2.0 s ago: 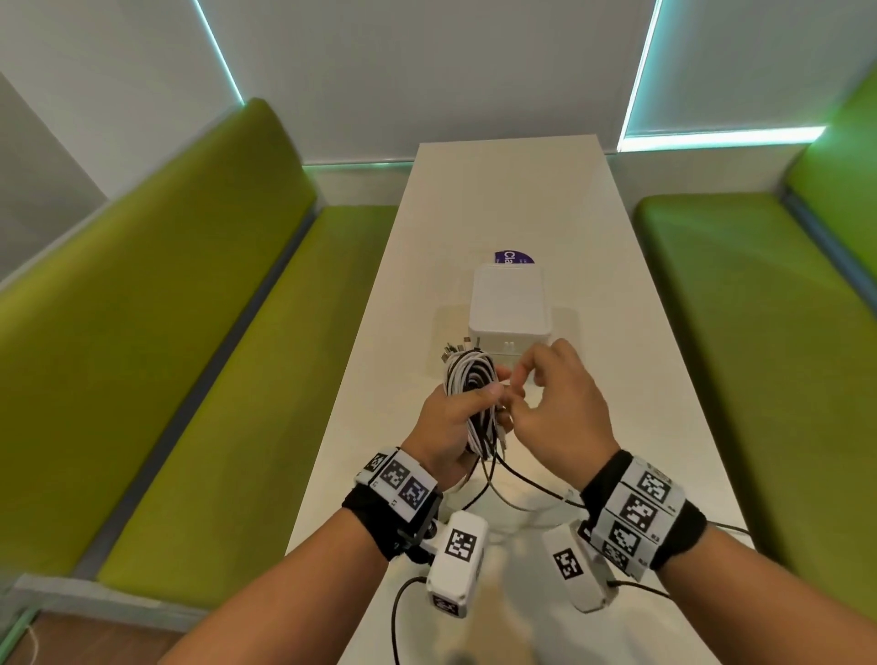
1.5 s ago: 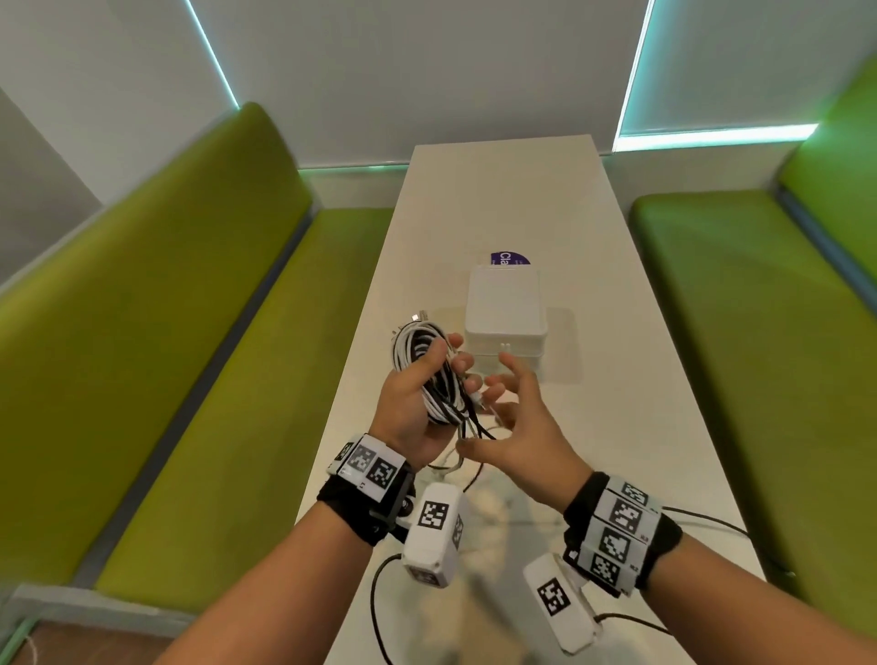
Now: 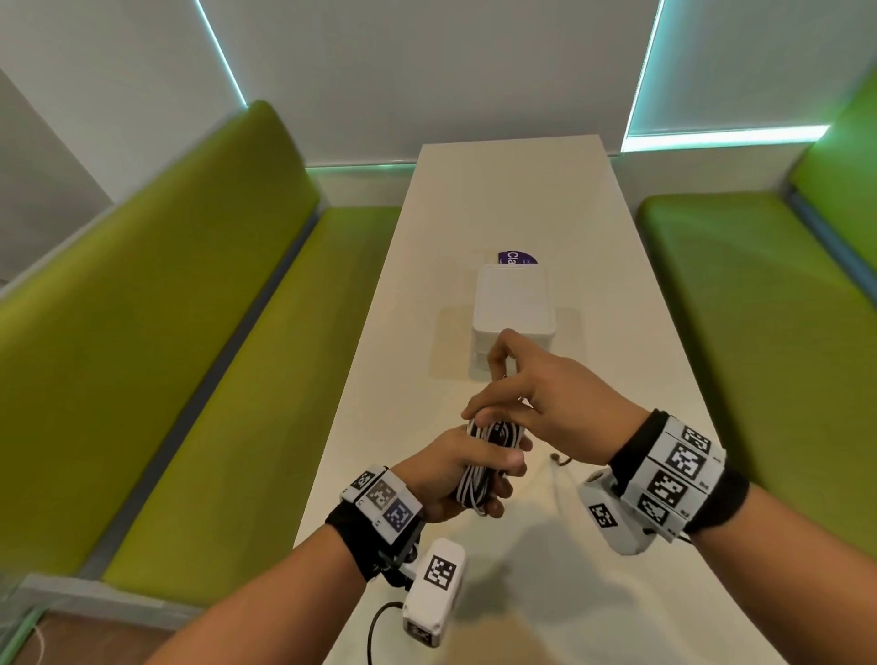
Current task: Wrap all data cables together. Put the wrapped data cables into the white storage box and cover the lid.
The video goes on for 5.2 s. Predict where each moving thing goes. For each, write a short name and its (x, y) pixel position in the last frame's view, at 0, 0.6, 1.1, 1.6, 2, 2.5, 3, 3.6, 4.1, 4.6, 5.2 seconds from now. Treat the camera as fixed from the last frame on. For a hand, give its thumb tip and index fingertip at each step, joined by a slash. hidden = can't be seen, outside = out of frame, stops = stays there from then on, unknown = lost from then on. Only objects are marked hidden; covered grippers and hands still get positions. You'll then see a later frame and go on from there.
bundle of black and white data cables: (486, 459) (484, 419) (482, 413) (477, 406) (478, 400) (425, 353) (466, 391) (467, 378) (467, 401) (503, 430) (510, 383)
left hand: (522, 461)/(528, 449) (510, 441)/(533, 414) (507, 421)/(516, 405) (501, 403)/(506, 401) (502, 397)/(516, 380) (451, 339)/(455, 339) (493, 356)/(504, 405) (483, 342)/(506, 363) (498, 418)/(497, 396) (481, 436)/(492, 384) (479, 399)/(486, 368)
right hand: (479, 409)/(467, 415) (510, 356)/(476, 350) (510, 363)/(506, 350) (514, 381)/(503, 375) (502, 375)/(506, 364) (490, 463)/(480, 465) (485, 431)/(475, 448) (490, 400)/(525, 392) (533, 385)/(510, 362) (489, 485)/(479, 358) (499, 432)/(514, 338)

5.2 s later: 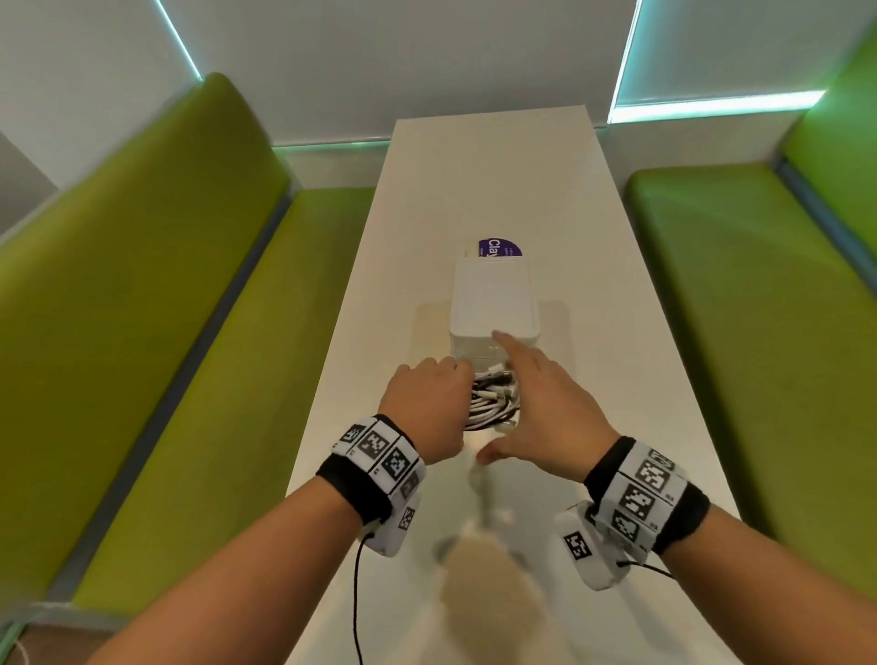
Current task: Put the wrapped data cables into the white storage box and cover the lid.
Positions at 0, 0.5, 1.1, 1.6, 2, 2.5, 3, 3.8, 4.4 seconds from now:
bundle of black and white data cables: (489, 399) (488, 334) (489, 335) (491, 367) (501, 373) (506, 377) (504, 385) (499, 393) (492, 397)
left hand: (456, 416)/(463, 380) (460, 351)/(468, 327) (461, 346)/(465, 327) (468, 386)/(472, 339) (505, 398)/(471, 364) (520, 398)/(478, 373) (503, 380)/(482, 368) (483, 390)/(486, 363) (474, 387)/(477, 358)
right hand: (477, 457)/(493, 348) (496, 367)/(498, 387) (503, 422)/(499, 441) (528, 401)/(546, 417) (526, 409)/(535, 408) (528, 413)/(529, 382) (530, 415)/(507, 371) (510, 414)/(497, 375) (497, 426)/(489, 352)

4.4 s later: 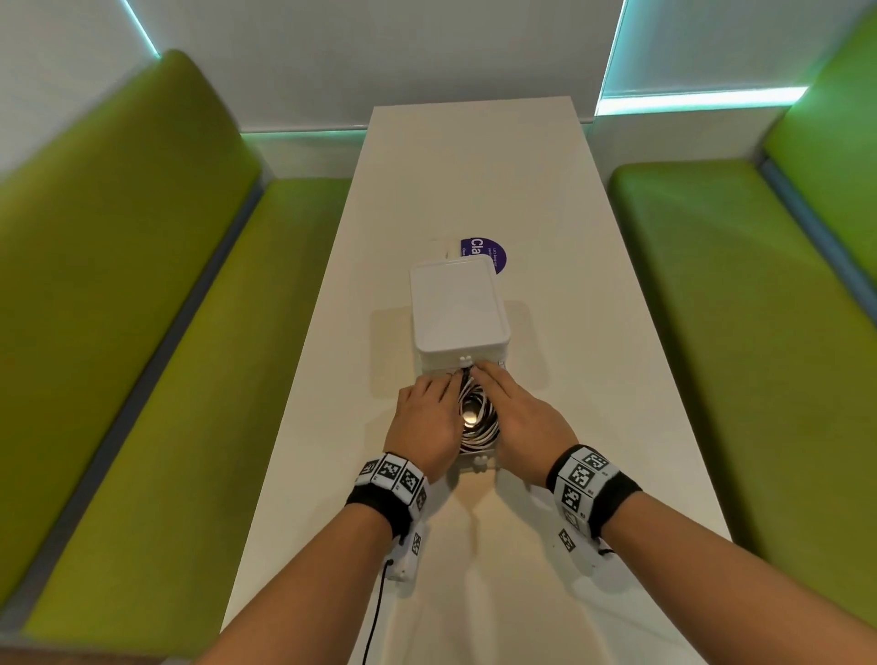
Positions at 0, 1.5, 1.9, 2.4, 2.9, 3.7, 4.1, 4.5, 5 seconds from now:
left hand: (457, 403)/(460, 371) (456, 423)/(457, 400) (477, 439)/(465, 399) (480, 460)/(467, 412) (489, 447)/(472, 406) (481, 455)/(467, 413) (479, 449)/(466, 415) (475, 442)/(465, 402) (474, 430)/(471, 386)
right hand: (481, 444)/(473, 366) (469, 411)/(471, 368) (468, 422)/(459, 388) (495, 415)/(481, 379) (493, 395)/(496, 375) (503, 398)/(505, 401) (501, 356)/(513, 320) (496, 346)/(486, 333) (498, 353)/(486, 341)

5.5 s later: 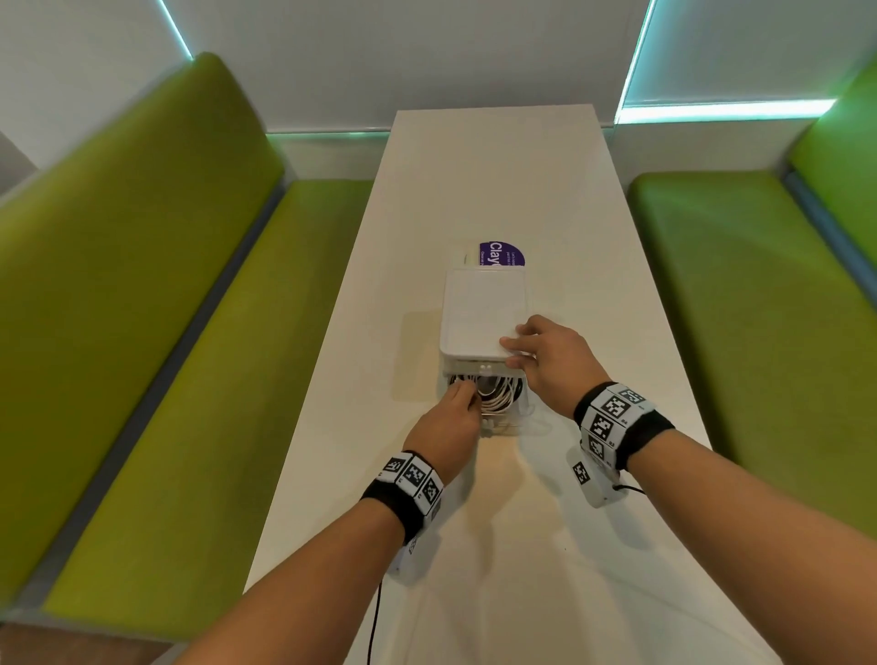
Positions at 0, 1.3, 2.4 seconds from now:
clear plastic storage box drawer: (493, 410) (495, 403) (499, 393)
left hand: (463, 433)/(470, 420) (459, 435)/(472, 416) (468, 414)/(474, 398)
right hand: (517, 357)/(505, 345) (520, 362)/(509, 351) (529, 370)/(512, 363)

